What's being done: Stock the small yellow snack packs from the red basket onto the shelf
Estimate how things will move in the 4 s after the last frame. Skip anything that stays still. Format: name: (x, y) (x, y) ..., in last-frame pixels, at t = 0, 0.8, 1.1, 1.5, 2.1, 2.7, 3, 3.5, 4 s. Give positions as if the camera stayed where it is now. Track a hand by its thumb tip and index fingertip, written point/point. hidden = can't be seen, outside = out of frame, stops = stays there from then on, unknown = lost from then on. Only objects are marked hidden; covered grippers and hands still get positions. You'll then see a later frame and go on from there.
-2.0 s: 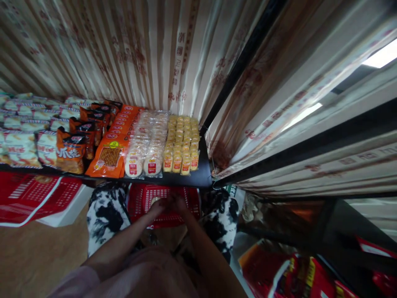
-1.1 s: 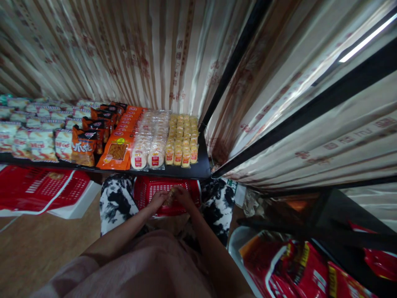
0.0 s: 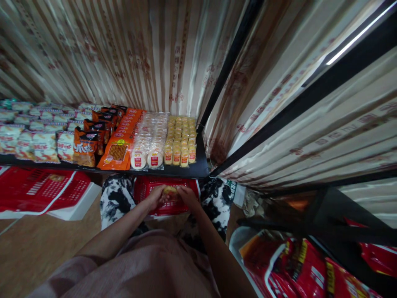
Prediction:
small yellow snack pack: (170, 190) (172, 187) (175, 187) (176, 188) (184, 178) (194, 164) (195, 161) stops
left hand: (168, 186)/(170, 192) (167, 182)/(172, 189) (169, 183)/(175, 187) (177, 187)/(177, 190) (185, 179)/(185, 176) (180, 172)/(187, 165) (181, 171)/(190, 160) stops

